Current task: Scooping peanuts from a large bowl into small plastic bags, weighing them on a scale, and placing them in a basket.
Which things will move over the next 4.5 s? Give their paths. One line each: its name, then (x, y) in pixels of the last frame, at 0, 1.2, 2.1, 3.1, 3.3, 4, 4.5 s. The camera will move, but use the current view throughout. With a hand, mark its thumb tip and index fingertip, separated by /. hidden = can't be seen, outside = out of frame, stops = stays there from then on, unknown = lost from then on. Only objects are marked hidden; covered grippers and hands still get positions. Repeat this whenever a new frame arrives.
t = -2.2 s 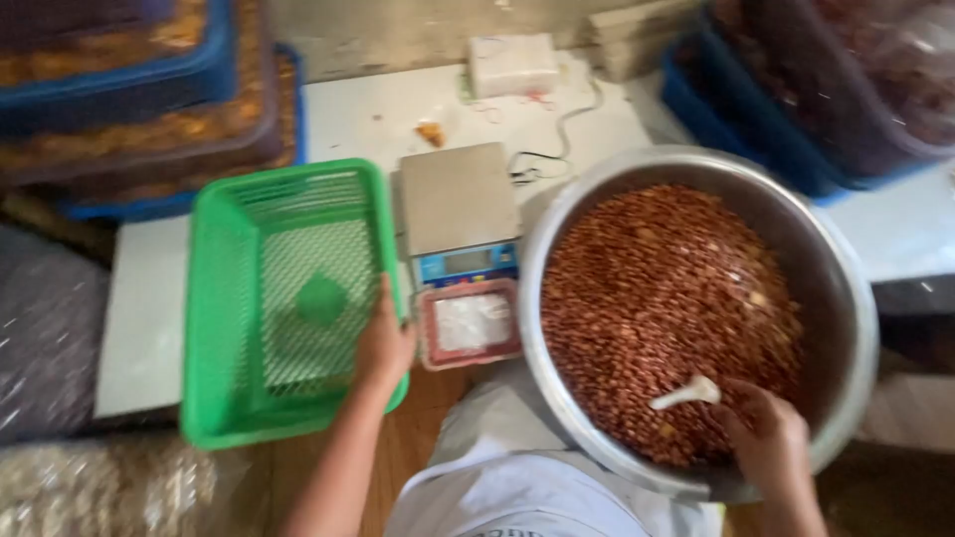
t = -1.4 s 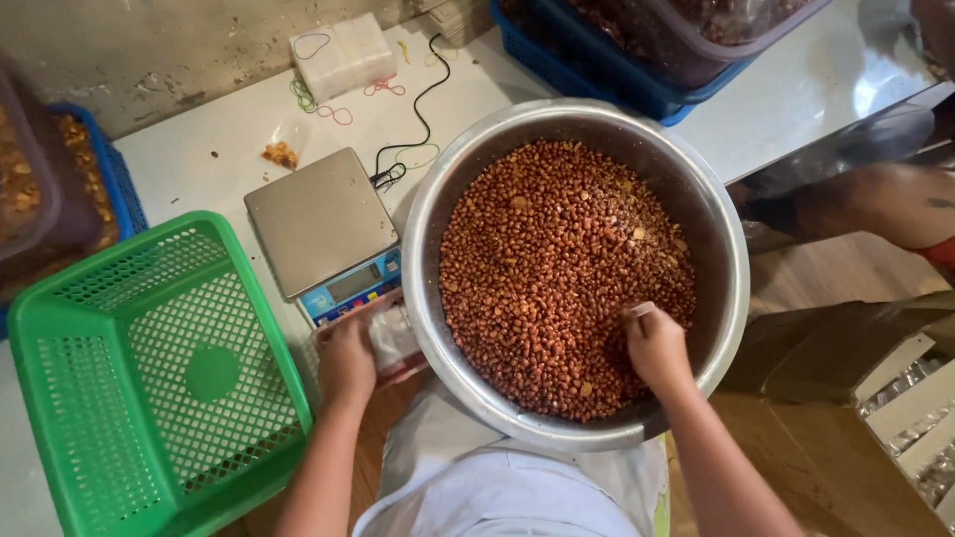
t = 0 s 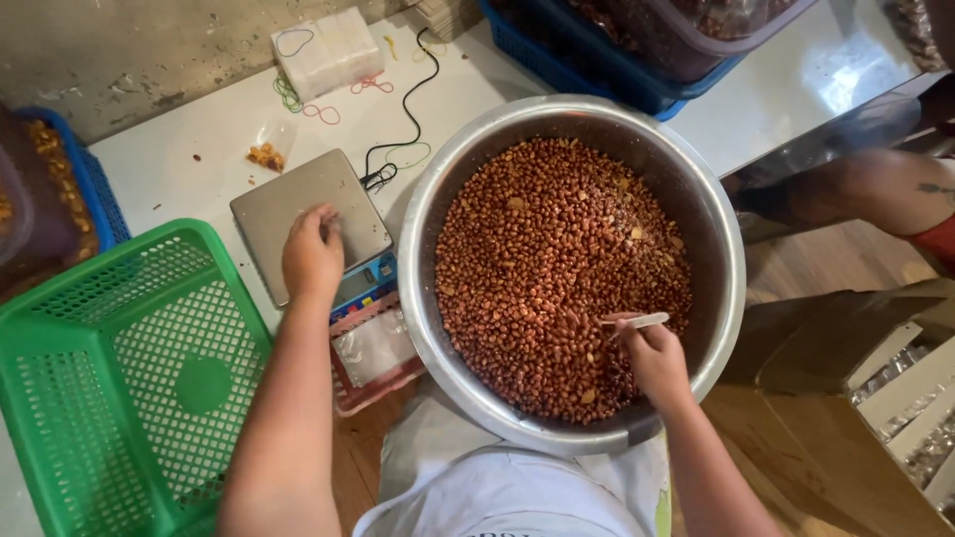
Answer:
white plastic spoon: (630, 322) (589, 280) (610, 313) (615, 297) (616, 292) (624, 296) (634, 298)
small clear plastic bag: (328, 228) (314, 231) (329, 227) (538, 348) (529, 337) (535, 333) (472, 309)
small clear plastic bag: hidden (498, 321) (301, 217) (286, 215) stops
left hand: (338, 224)/(329, 210) (528, 347)/(519, 322) (334, 221)/(314, 201) (548, 392)/(555, 322) (552, 365)/(552, 319) (536, 360)/(542, 314) (477, 308)/(479, 305)
right hand: (617, 323)/(613, 343) (609, 276)/(589, 271) (621, 311)/(610, 307) (643, 288)/(620, 281) (640, 282)/(619, 276) (645, 298)/(626, 287) (660, 296)/(644, 284)

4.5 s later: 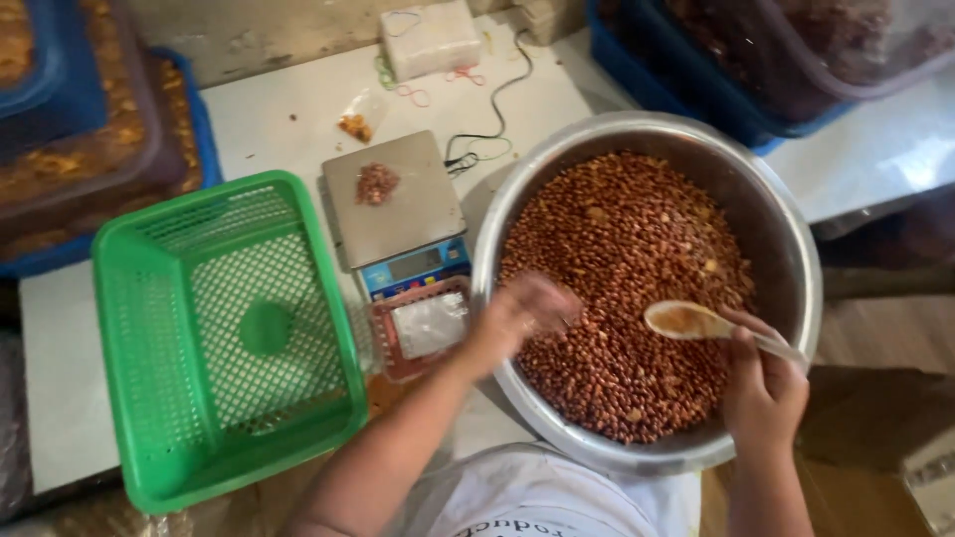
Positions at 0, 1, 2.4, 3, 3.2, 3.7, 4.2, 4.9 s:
white plastic spoon: (713, 327) (712, 351) (697, 346) (716, 335) (715, 344) (700, 353) (707, 357) (721, 362)
small clear plastic bag: (549, 306) (384, 211) (442, 210) (609, 368) (469, 276) (387, 192) (367, 219) (367, 219)
small clear plastic bag: (378, 183) (571, 336) (366, 197) (366, 197) (366, 197) (461, 263) (566, 337) (389, 210)
left hand: (553, 306)/(558, 303) (570, 329)/(577, 305) (400, 196)/(413, 199) (613, 382)/(624, 342) (471, 274)/(485, 270) (413, 190)/(398, 165) (566, 334)/(576, 306) (400, 205)/(407, 200)
right hand: (744, 329)/(727, 314) (740, 352)/(721, 341) (722, 345)/(703, 336) (740, 336)/(723, 324) (741, 340)/(728, 330) (725, 349)/(710, 342) (734, 353)/(719, 345) (748, 358)/(729, 348)

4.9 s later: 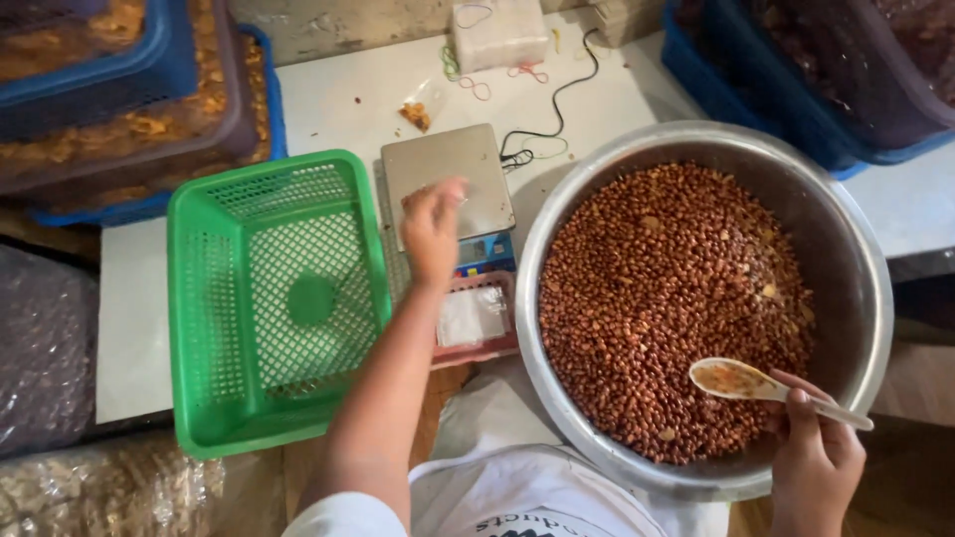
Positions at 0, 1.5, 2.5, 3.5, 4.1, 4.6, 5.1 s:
white plastic spoon: (768, 389) (739, 375) (763, 306) (718, 360) (720, 344) (698, 337) (757, 334)
small clear plastic bag: hidden (463, 304) (651, 334) (462, 186) stops
small clear plastic bag: hidden hidden hidden hidden (472, 273) (634, 346) (564, 284)
left hand: (455, 192)/(461, 188) (470, 299)/(471, 306) (663, 350)/(669, 316) (491, 243)/(482, 217) (461, 255)/(476, 256) (645, 386)/(632, 353) (556, 264)/(570, 272)
right hand: (800, 389)/(779, 376) (736, 367)/(721, 378) (774, 330)/(766, 315) (741, 359)/(723, 353) (747, 345)/(734, 334) (704, 339)/(693, 325) (791, 334)/(782, 326)

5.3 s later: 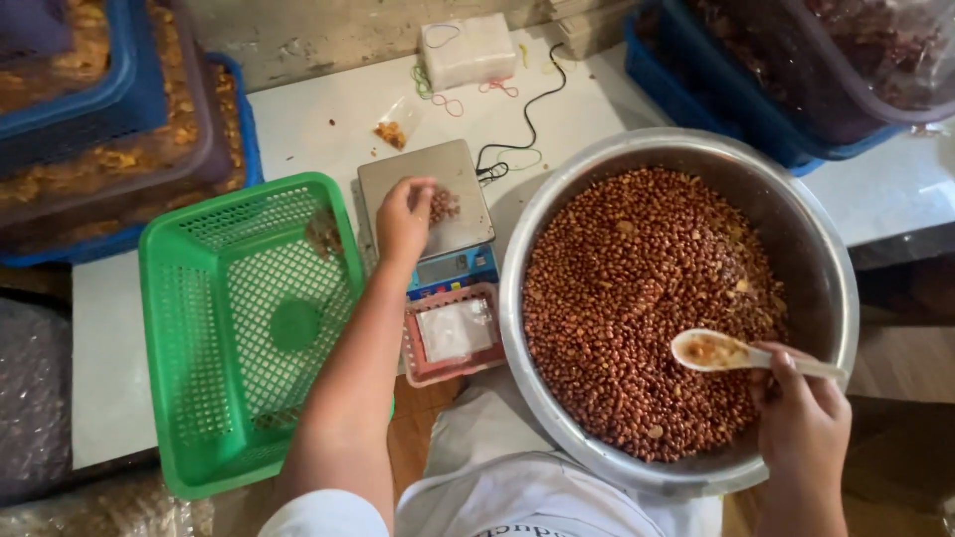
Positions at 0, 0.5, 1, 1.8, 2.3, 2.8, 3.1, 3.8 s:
white plastic spoon: (746, 357) (750, 358) (752, 365) (690, 340) (704, 320) (726, 321) (688, 350) (728, 326)
small clear plastic bag: (443, 206) (383, 200) (307, 233) (298, 246) stops
small clear plastic bag: hidden hidden hidden (475, 296) (624, 347) (620, 336) (626, 333) (627, 343)
left hand: (427, 189)/(432, 185) (350, 183)/(363, 188) (329, 243)/(302, 207) (449, 271)/(469, 271) (632, 365)/(619, 350) (607, 341)/(604, 300) (620, 325)/(615, 332) (643, 372)/(641, 337)
right hand: (776, 353)/(765, 348) (768, 365)/(766, 349) (782, 368)/(781, 362) (720, 334)/(706, 330) (736, 319)/(720, 309) (732, 341)/(726, 325) (712, 352)/(697, 348) (754, 348)/(732, 337)

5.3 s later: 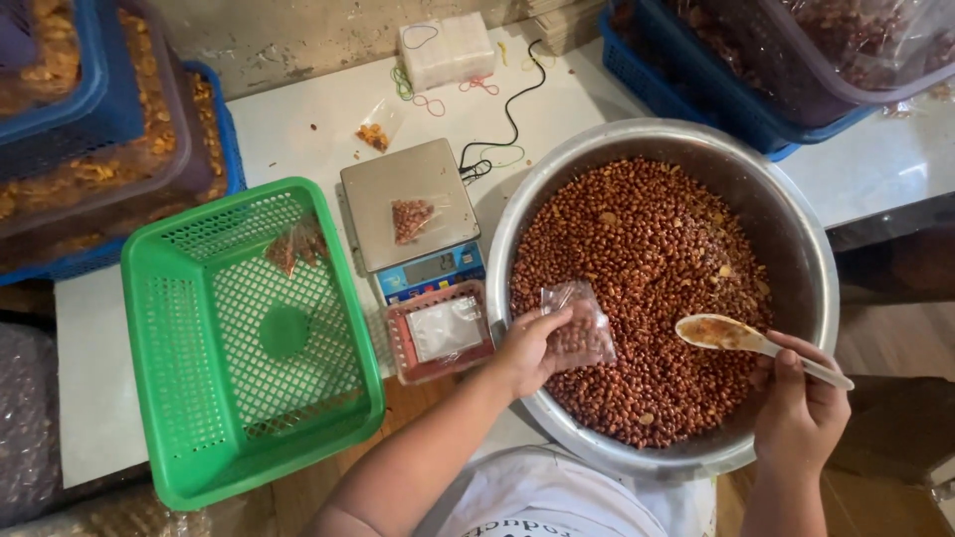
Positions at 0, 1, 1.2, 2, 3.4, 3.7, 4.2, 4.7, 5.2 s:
white plastic spoon: (751, 342) (720, 353) (722, 352) (731, 357) (734, 347) (739, 351) (742, 360) (756, 362) (759, 365)
small clear plastic bag: (577, 327) (379, 200) (379, 200) (379, 200) (624, 366) (522, 286) (438, 218) (412, 228) (412, 228)
small clear plastic bag: (413, 219) (424, 224) (461, 222) (582, 360) (408, 228) (408, 228) (495, 290) (578, 348) (574, 353)
left hand: (571, 312)/(589, 310) (433, 232)/(430, 226) (441, 211)/(444, 204) (593, 333)/(602, 324) (612, 408)/(632, 332) (515, 284)/(538, 288) (449, 214)/(434, 192) (576, 334)/(594, 313) (574, 322)/(589, 333)
right hand: (788, 349)/(774, 339) (748, 357)/(736, 350) (749, 357)/(737, 349) (762, 360)/(746, 354) (764, 356)/(753, 342) (778, 356)/(765, 345) (776, 359)/(761, 350) (790, 366)/(777, 356) (792, 366)/(778, 357)

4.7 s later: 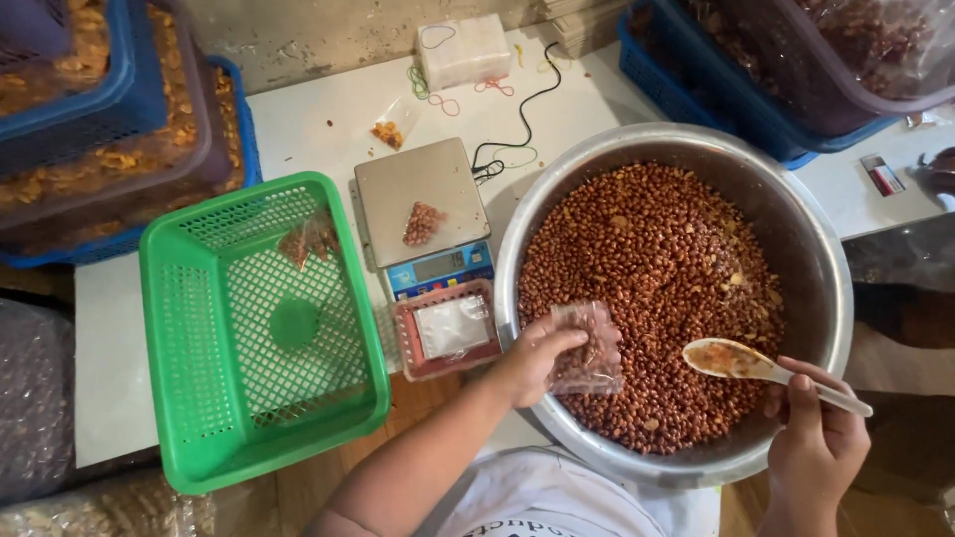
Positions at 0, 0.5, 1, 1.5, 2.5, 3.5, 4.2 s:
white plastic spoon: (766, 370) (768, 373) (763, 376) (758, 358) (700, 355) (729, 323) (681, 356)
small clear plastic bag: (424, 224) (424, 224) (418, 237) (299, 242) (278, 252) stops
small clear plastic bag: (585, 349) (581, 354) (410, 197) (410, 197) (410, 197) (410, 197) (503, 224)
small clear plastic bag: hidden hidden hidden hidden (465, 307) (598, 344) (416, 225)
left hand: (584, 335)/(602, 315) (582, 322)/(597, 334) (460, 256)/(452, 232) (278, 239)/(285, 228) (453, 295)/(456, 296) (598, 336)/(614, 331) (501, 212)/(487, 190)
right hand: (801, 374)/(787, 365) (803, 375)/(788, 365) (799, 376)/(786, 367) (789, 353)/(775, 348) (720, 350)/(707, 361) (766, 340)/(750, 324) (701, 355)/(688, 351)

